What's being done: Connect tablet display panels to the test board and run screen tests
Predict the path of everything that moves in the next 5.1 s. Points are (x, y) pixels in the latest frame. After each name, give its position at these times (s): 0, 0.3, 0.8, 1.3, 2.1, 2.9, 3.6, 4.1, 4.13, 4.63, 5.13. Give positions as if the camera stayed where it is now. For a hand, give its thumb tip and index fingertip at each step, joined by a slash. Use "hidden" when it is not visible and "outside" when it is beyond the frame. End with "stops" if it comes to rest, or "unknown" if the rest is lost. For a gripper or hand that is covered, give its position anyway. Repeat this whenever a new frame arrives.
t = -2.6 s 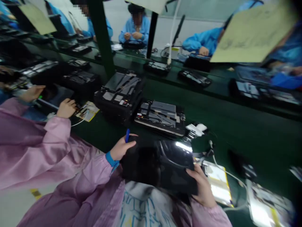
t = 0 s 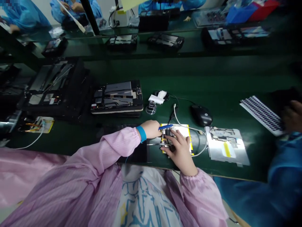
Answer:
tablet display panel: (124, 143) (124, 143) (124, 143) (124, 143) (124, 143) (124, 143) (120, 146) (114, 147) (113, 148) (109, 148) (109, 147)
blue pen: (166, 127) (167, 130) (167, 130) (168, 131) (167, 131) (167, 133) (116, 118) (95, 121) (94, 121) (94, 116) (94, 116)
left hand: (160, 133)/(157, 134) (159, 133)/(157, 133) (159, 132)/(158, 133) (161, 133)/(159, 133) (167, 137)/(164, 138) (160, 136)/(157, 136) (122, 123)/(119, 124) (101, 126)/(101, 125) (101, 126)/(100, 125) (103, 121)/(104, 122) (101, 118)/(102, 123)
right hand: (163, 145)/(164, 137) (163, 145)/(165, 137) (162, 144)/(165, 137) (162, 145)/(162, 136) (176, 142)/(174, 139) (168, 146)/(165, 140) (167, 146)/(164, 140) (170, 138)/(174, 128) (169, 137)/(174, 127) (168, 137)/(172, 127) (125, 167)/(119, 154)

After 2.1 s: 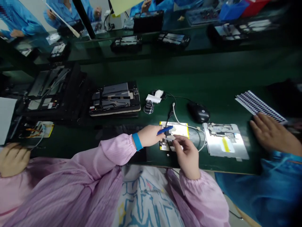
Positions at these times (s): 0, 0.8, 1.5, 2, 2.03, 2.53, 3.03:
blue pen: (165, 130) (165, 132) (114, 119) (94, 124) (93, 123) (92, 119) (93, 119)
left hand: (165, 136)/(162, 137) (158, 135)/(156, 136) (120, 124)/(118, 125) (100, 129)/(100, 127) (100, 129)/(99, 127) (102, 123)/(103, 124) (100, 120)/(101, 125)
right hand: (174, 141)/(172, 138) (167, 144)/(164, 139) (166, 145)/(163, 138) (168, 136)/(172, 127) (168, 136)/(172, 126) (167, 136)/(170, 125) (125, 167)/(119, 155)

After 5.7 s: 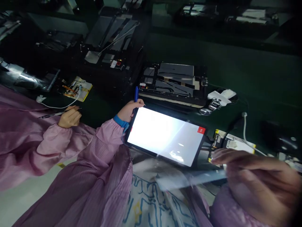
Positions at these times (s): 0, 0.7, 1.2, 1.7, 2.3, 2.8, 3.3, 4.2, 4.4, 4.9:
clear protective film: (182, 177) (160, 153) (159, 154) (165, 140) (160, 154) (224, 147) (230, 128) (166, 155) (163, 157) (162, 157)
right hand: (236, 169)/(235, 163) (150, 199)/(140, 166) (143, 201)/(131, 171) (181, 149)/(177, 140) (179, 127)/(174, 129) (264, 103)/(265, 107) (250, 84)/(251, 88) (146, 182)/(136, 158) (140, 191)/(128, 165) (154, 177)/(142, 165)

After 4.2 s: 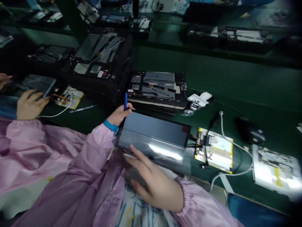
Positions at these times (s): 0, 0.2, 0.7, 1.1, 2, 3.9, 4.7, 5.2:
tablet display panel: (154, 137) (154, 136) (154, 139) (153, 137) (155, 138) (150, 134) (147, 131) (147, 132)
blue pen: (126, 102) (126, 101) (126, 103) (126, 98) (127, 99) (125, 96) (124, 93) (124, 93)
clear protective film: (153, 154) (151, 157) (149, 157) (153, 139) (155, 138) (150, 134) (147, 131) (147, 132)
black USB adapter cable: (206, 136) (206, 136) (206, 136) (206, 136) (206, 136) (207, 137) (208, 122) (208, 123)
left hand: (132, 111)/(131, 110) (131, 110)/(131, 110) (130, 110)/(132, 112) (127, 100)/(131, 111) (129, 98)/(132, 112) (131, 101)/(130, 106) (127, 99)/(128, 104) (128, 97)/(128, 103)
right hand: (135, 182)/(125, 159) (130, 192)/(118, 167) (143, 177)/(131, 166) (144, 146)/(141, 134) (161, 162)/(158, 147) (205, 160)/(214, 167) (199, 143)/(194, 141) (201, 145)/(197, 143)

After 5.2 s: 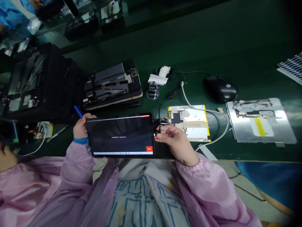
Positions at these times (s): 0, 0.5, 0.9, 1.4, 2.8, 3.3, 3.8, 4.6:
tablet display panel: (121, 136) (121, 138) (124, 141) (123, 141) (119, 136) (120, 136) (120, 136) (120, 141)
blue pen: (78, 112) (76, 115) (80, 117) (80, 116) (77, 113) (77, 113) (76, 115) (75, 118)
clear protective film: (121, 136) (121, 138) (124, 141) (123, 141) (119, 136) (120, 136) (120, 136) (120, 141)
black USB adapter cable: (159, 110) (159, 113) (156, 116) (157, 114) (170, 115) stops
white USB cable: (220, 113) (220, 113) (220, 113) (220, 113) (208, 125) (208, 125) (208, 125) (202, 131)
right hand: (157, 136)/(160, 131) (151, 136)/(157, 131) (154, 143)/(153, 136) (153, 141)/(153, 138) (160, 137)/(160, 144) (160, 137)/(161, 143) (158, 137)/(161, 144) (153, 140)/(157, 146)

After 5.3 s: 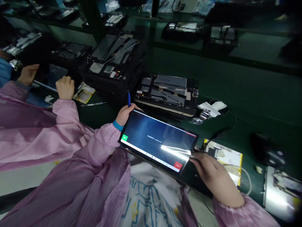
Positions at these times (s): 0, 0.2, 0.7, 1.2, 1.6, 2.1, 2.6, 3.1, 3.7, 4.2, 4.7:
black USB adapter cable: (208, 143) (208, 143) (208, 143) (208, 143) (208, 143) (208, 143) (208, 143) (211, 137) (207, 141) (206, 141) (221, 149)
white USB cable: (245, 172) (246, 171) (249, 172) (246, 136) (256, 170) stops
right hand: (191, 161)/(188, 157) (193, 162)/(189, 156) (194, 161)/(190, 157) (221, 145)/(265, 131) (118, 164)/(115, 145) (160, 165)/(170, 150) (163, 163)/(158, 153) (202, 150)/(204, 141) (221, 156)/(217, 152) (198, 158)/(205, 166) (245, 170)/(245, 174)

